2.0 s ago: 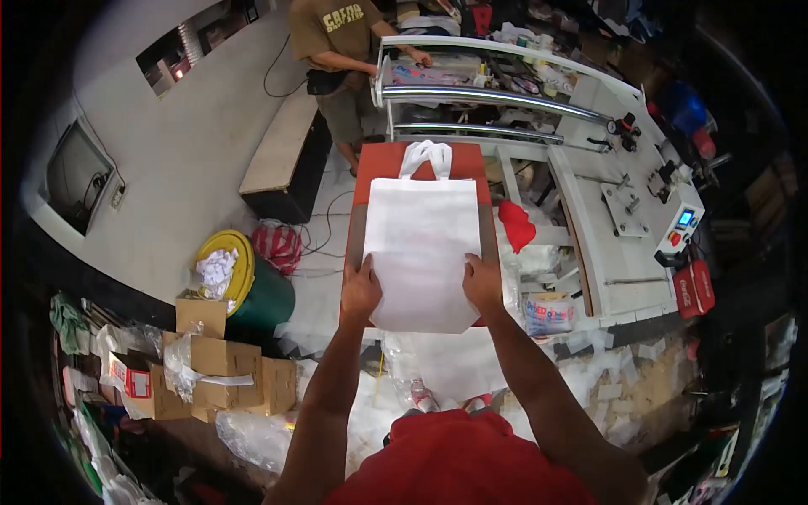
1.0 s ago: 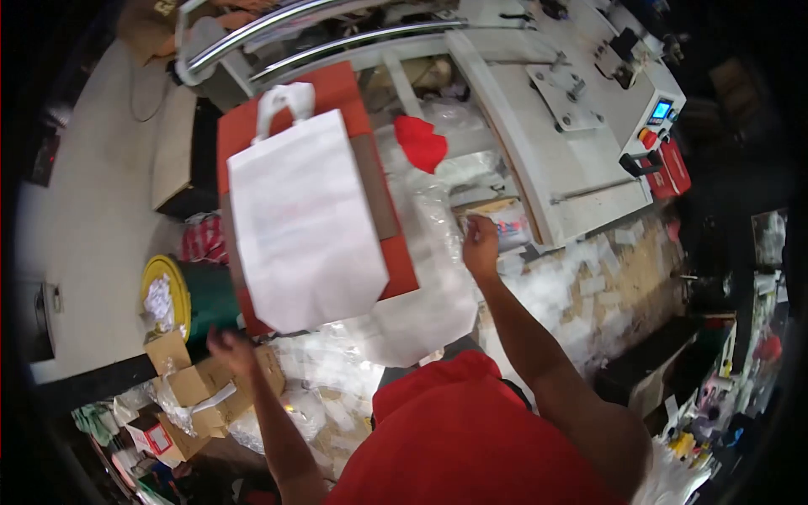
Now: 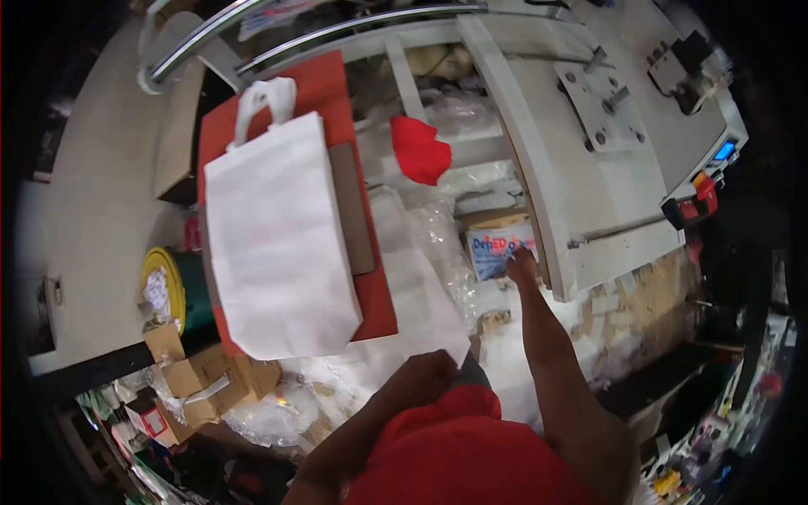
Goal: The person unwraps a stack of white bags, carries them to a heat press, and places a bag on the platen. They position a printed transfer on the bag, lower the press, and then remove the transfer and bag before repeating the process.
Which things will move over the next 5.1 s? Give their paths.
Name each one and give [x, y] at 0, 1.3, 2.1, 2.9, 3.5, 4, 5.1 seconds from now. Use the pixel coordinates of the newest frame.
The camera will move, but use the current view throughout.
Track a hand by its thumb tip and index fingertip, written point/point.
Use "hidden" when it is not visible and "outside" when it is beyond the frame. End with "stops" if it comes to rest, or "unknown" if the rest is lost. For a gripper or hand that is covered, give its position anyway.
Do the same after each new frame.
printed DepED transfer sheet: [501, 249] [501, 251] [508, 276] [256, 249] [260, 242] [262, 239] [264, 237]
left hand: [449, 369]/[450, 367] [414, 406]/[415, 399] [395, 404]/[397, 392] [218, 261]/[210, 243] [230, 296]/[218, 279] [231, 295]/[219, 276] [202, 321]/[179, 306]
right hand: [506, 255]/[510, 248] [509, 235]/[508, 228] [513, 277]/[510, 269] [292, 276]/[282, 252] [303, 281]/[302, 250] [304, 280]/[304, 249] [422, 267]/[428, 250]

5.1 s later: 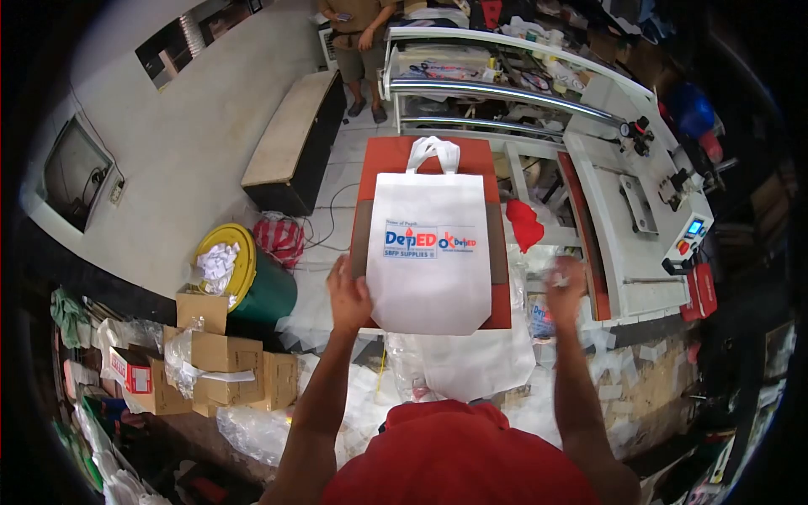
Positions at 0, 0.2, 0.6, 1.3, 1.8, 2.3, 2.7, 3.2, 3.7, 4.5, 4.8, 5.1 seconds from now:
heat press head with control box: [639, 206] [639, 206] [642, 205] [572, 190] [477, 190] [424, 200] stops
clear transfer backing film: hidden hidden hidden [636, 244] [636, 244] [636, 244] [636, 244] [636, 244] [620, 240] [575, 392] hidden hidden
white tote bag: [470, 360] [470, 360] [470, 360] [470, 360] [470, 360] [470, 360] [470, 360] [470, 360] [470, 360] [470, 360] [466, 338] [533, 348]
left hand: [359, 279]/[347, 256] [318, 325]/[305, 310] [330, 405]/[326, 405] [362, 398]/[363, 400] [377, 429]/[377, 429] [428, 459]/[429, 459] [475, 490]/[474, 489] [483, 484]/[484, 482] [501, 467]/[504, 466] [487, 400]/[479, 397] [476, 417]/[469, 413] [493, 400]/[479, 398]
right hand: [558, 268]/[565, 258] [665, 274]/[676, 270] [661, 260]/[670, 256] [585, 273]/[600, 272] [506, 278]/[505, 262] [554, 295]/[557, 290] [516, 317]/[521, 316] [583, 328]/[581, 328] [646, 224]/[646, 222] [584, 345]/[581, 342] [523, 320]/[529, 316] [584, 326]/[573, 318]

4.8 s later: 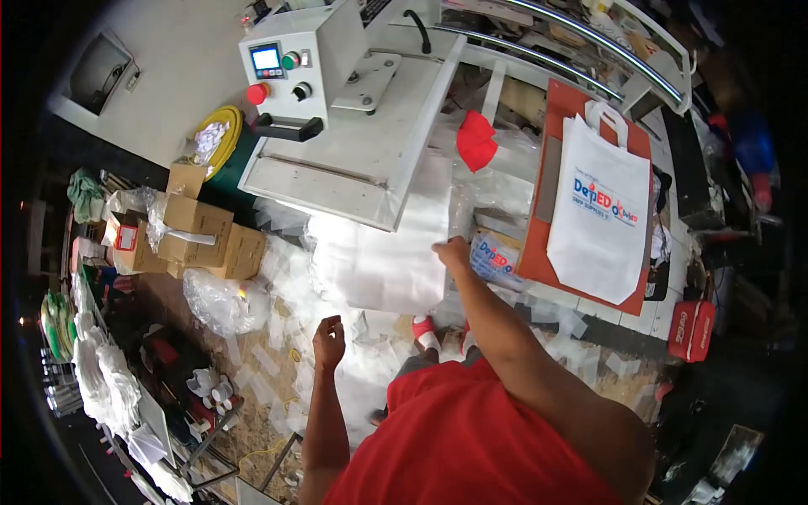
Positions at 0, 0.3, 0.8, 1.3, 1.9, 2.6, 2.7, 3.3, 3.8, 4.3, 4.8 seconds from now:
white tote bag: [389, 246] [430, 277] [715, 173] [604, 207] [601, 212] stops
left hand: [338, 320]/[336, 314] [344, 304]/[343, 301] [651, 79]/outside [577, 197]/[578, 178] [570, 212]/[573, 188] [561, 235]/[556, 225] [560, 235]/[555, 225] [561, 234]/[558, 224] [442, 338]/[441, 336] [391, 403]/[388, 400] [448, 341]/[447, 333]
right hand: [433, 240]/[447, 241] [465, 261]/[461, 248] unknown

